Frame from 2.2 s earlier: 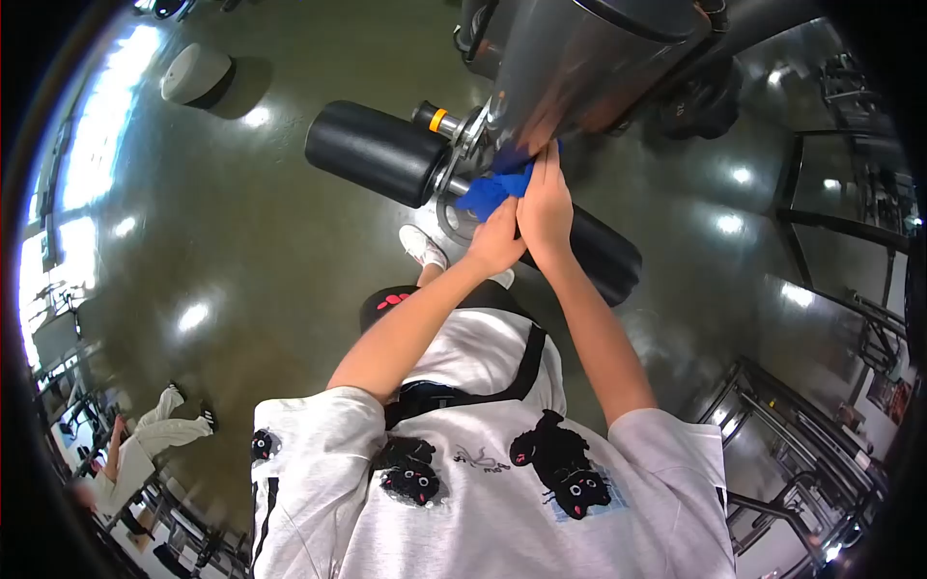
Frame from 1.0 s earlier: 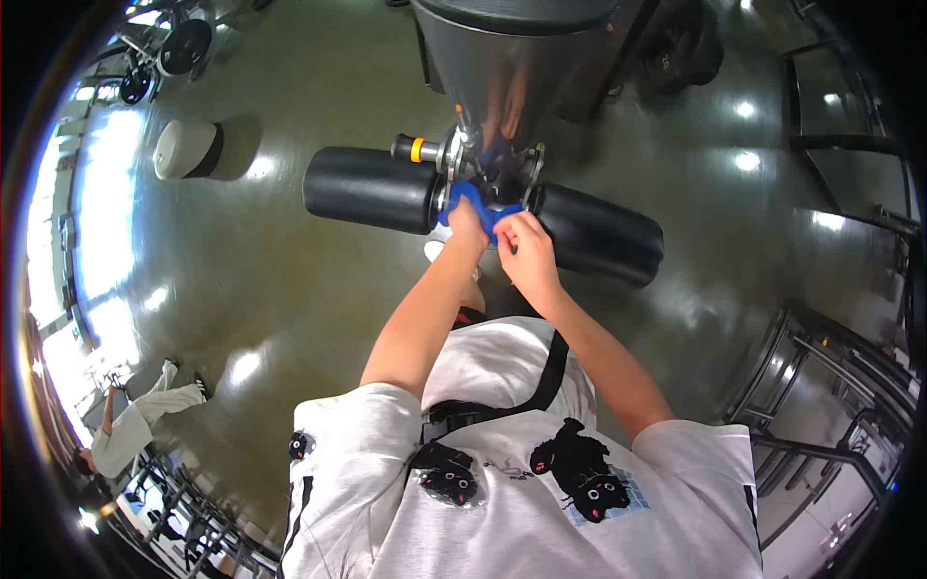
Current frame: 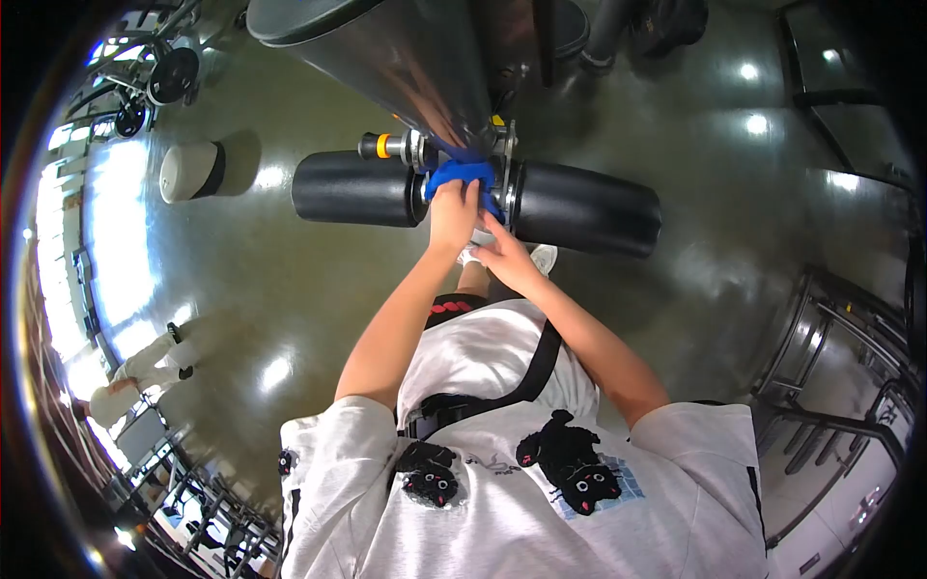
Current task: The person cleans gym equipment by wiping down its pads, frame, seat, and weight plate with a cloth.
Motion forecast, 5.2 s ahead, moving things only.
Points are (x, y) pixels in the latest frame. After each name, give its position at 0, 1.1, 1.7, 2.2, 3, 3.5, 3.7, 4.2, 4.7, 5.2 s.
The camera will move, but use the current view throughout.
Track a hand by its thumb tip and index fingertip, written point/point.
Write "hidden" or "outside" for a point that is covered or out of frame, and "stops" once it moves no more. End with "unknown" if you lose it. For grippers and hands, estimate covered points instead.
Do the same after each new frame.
blue cleaning cloth: (463, 175) (481, 221) (496, 225) (607, 249) (490, 227) (505, 231) (507, 232) (500, 234) (506, 265) (564, 251)
left hand: (474, 182)/(464, 195) (475, 238)/(471, 238) (477, 201)/(470, 187) (543, 270)/(525, 270) (448, 189)/(442, 188) (478, 179)/(460, 173) (479, 178)/(457, 171) (479, 184)/(465, 173) (485, 261)/(481, 246) (521, 298)/(530, 278)
right hand: (473, 250)/(477, 213) (485, 245)/(485, 234) (523, 260)/(543, 274) (662, 242)/(664, 251) (513, 272)/(511, 247) (503, 259)/(493, 238) (501, 253)/(492, 236) (504, 260)/(496, 246) (530, 265)/(521, 253) (591, 244)/(596, 223)

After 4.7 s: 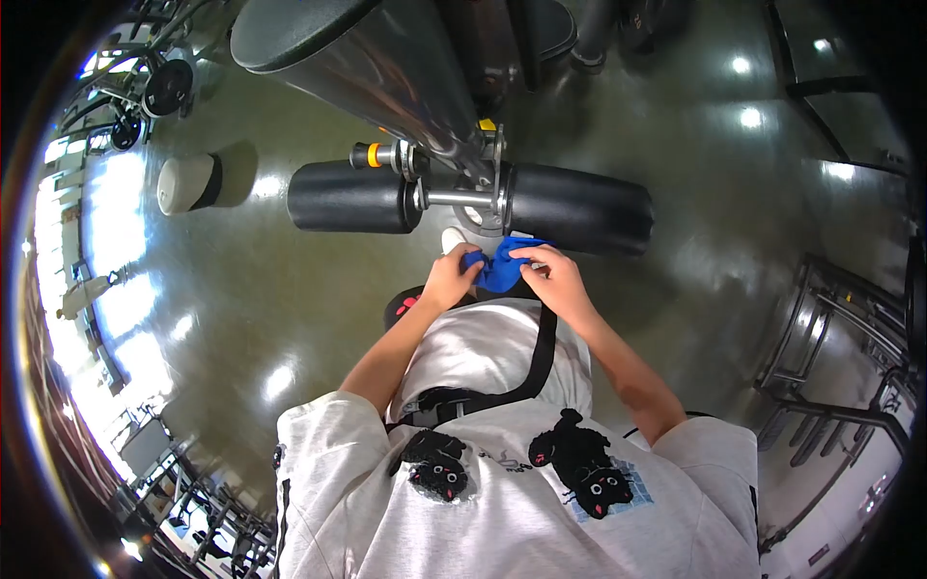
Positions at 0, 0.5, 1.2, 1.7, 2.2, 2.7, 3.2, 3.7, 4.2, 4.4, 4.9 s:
blue cleaning cloth: (501, 268) (558, 251) (559, 193) (558, 184) (530, 195) (531, 195) (547, 191) stops
left hand: (479, 266)/(475, 250) (516, 301)/(524, 280) (527, 289)/(518, 280) (519, 274)/(509, 250) unknown
right hand: (523, 268)/(514, 256) (582, 245)/(586, 224) (589, 237)/(580, 214) (576, 285)/(567, 259) (582, 244)/(551, 210) (583, 245)/(552, 213) (669, 256)/(660, 229) (648, 267)/(644, 261) (773, 430)/(774, 427) (766, 431)/(766, 427) (747, 396)/(747, 393)

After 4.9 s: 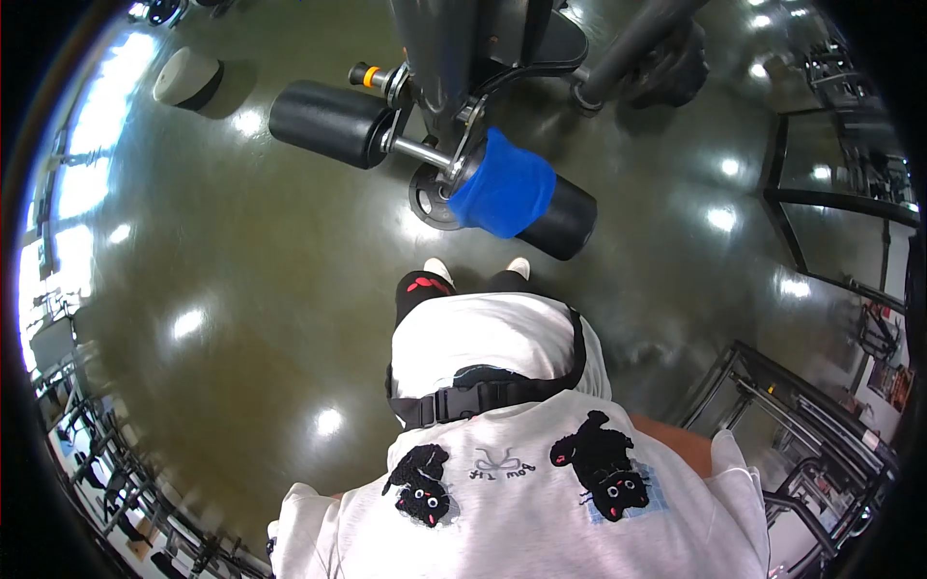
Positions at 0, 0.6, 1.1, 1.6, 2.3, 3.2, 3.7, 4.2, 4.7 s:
blue cleaning cloth: (504, 187) (504, 187) (504, 187) (504, 187) (518, 189) (525, 199) (498, 162) (508, 171) (511, 191)
right hand: (652, 442)/(651, 441) (630, 426)/(630, 424) (611, 404)/(610, 402) (615, 323)/(622, 324) (499, 157)/(505, 139) (501, 211)/(490, 202) (470, 158)/(487, 135) (455, 156)/(470, 146) (483, 193)/(488, 150)

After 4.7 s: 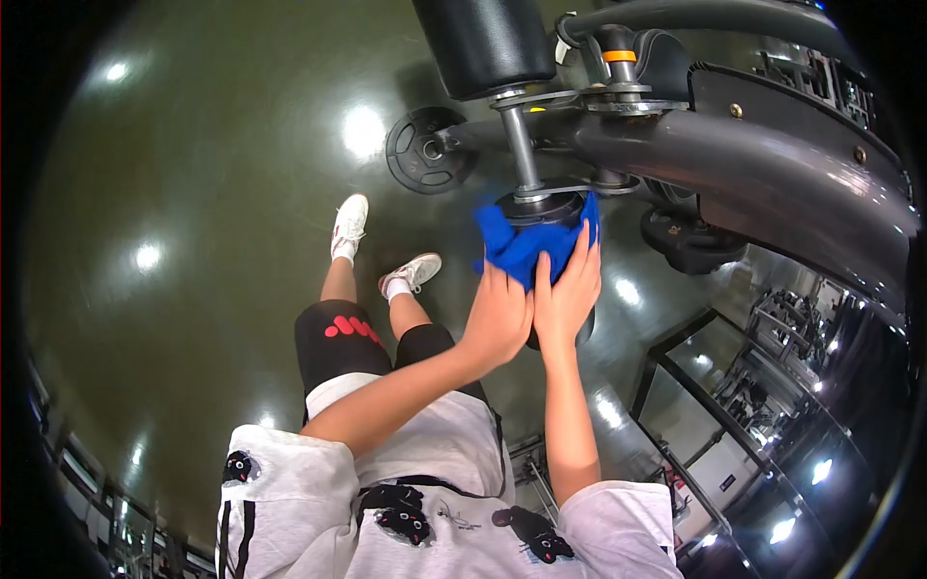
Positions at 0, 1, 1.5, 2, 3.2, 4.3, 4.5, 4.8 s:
blue cleaning cloth: (533, 243) (529, 323) (497, 319) (506, 270) (513, 246) (536, 181) (533, 176) (536, 168)
left hand: (534, 290)/(530, 247) (543, 337)/(521, 301) (523, 356)/(505, 351) (587, 328)/(602, 296) (582, 236)/(563, 219) (616, 247)/(639, 195) (608, 250)/(615, 184) (583, 236)/(597, 183)
right hand: (542, 255)/(588, 225) (595, 325)/(572, 304) (562, 358)/(585, 337) (593, 302)/(593, 284) (620, 283)/(624, 263) (633, 169)/(628, 175) (621, 166)/(625, 167) (634, 199)/(644, 191)

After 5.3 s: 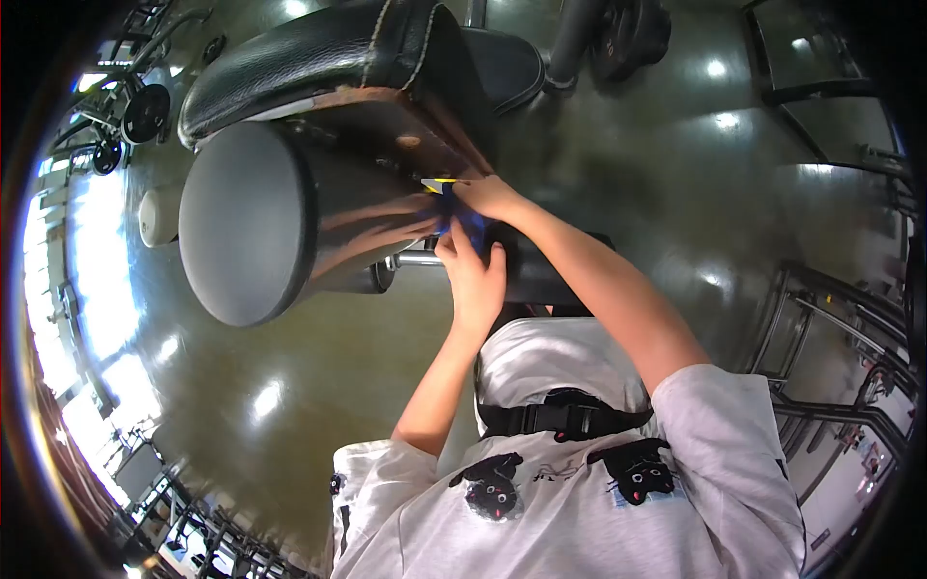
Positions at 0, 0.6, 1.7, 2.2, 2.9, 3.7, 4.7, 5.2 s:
blue cleaning cloth: (466, 221) (463, 215) (503, 259) (554, 256) (638, 302) (614, 323) (658, 201) (629, 127)
left hand: (496, 246)/(447, 216) (498, 270)/(468, 238) (504, 318)/(480, 279) (570, 303)/(567, 260) (620, 324)/(622, 310) (585, 360)/(576, 359) (663, 248)/(653, 251) (631, 156)/(604, 168)
right hand: (455, 185)/(453, 192) (469, 228)/(463, 211) (508, 275)/(512, 236) (587, 267)/(586, 244) (659, 303)/(659, 284) (645, 301)/(645, 291) (665, 177)/(659, 186) (637, 90)/(622, 77)

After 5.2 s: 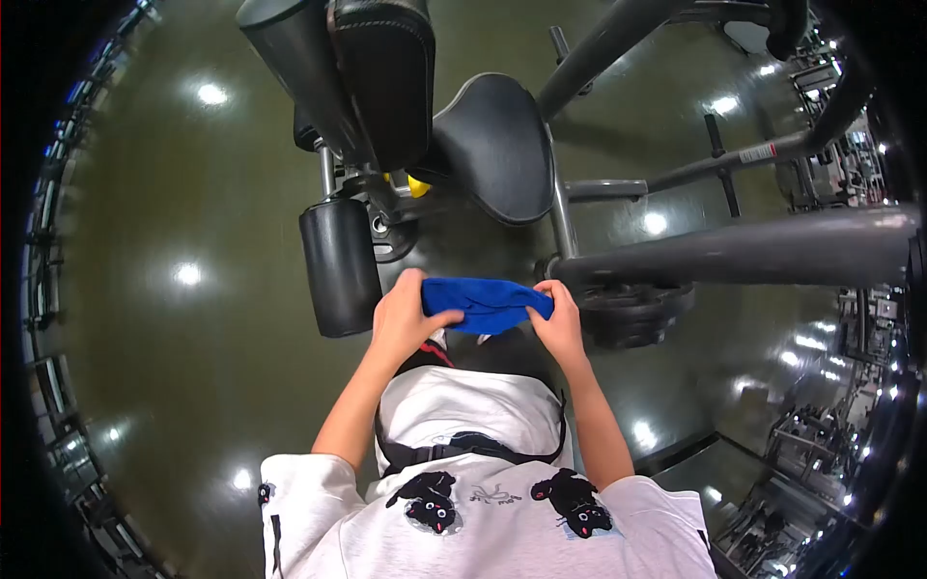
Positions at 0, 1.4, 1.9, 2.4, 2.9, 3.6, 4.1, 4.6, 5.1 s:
blue cleaning cloth: (485, 303) (506, 197) (517, 259) (512, 209) (489, 222) (511, 208) (495, 249) (438, 236) (426, 218)
left hand: (451, 306)/(429, 283) (461, 241)/(457, 231) (456, 265)/(452, 267) (464, 223)/(458, 223) (448, 246)/(428, 246) (492, 244)/(490, 236) (463, 261)/(458, 250) (403, 259)/(395, 261) (399, 205)/(397, 210)
right hand: (533, 308)/(539, 289) (576, 221)/(570, 214) (569, 243)/(565, 243) (577, 208)/(571, 204) (538, 181)/(533, 167) (519, 186)/(514, 174) (503, 249)/(506, 238) (478, 218)/(471, 212) (454, 229)/(450, 223)

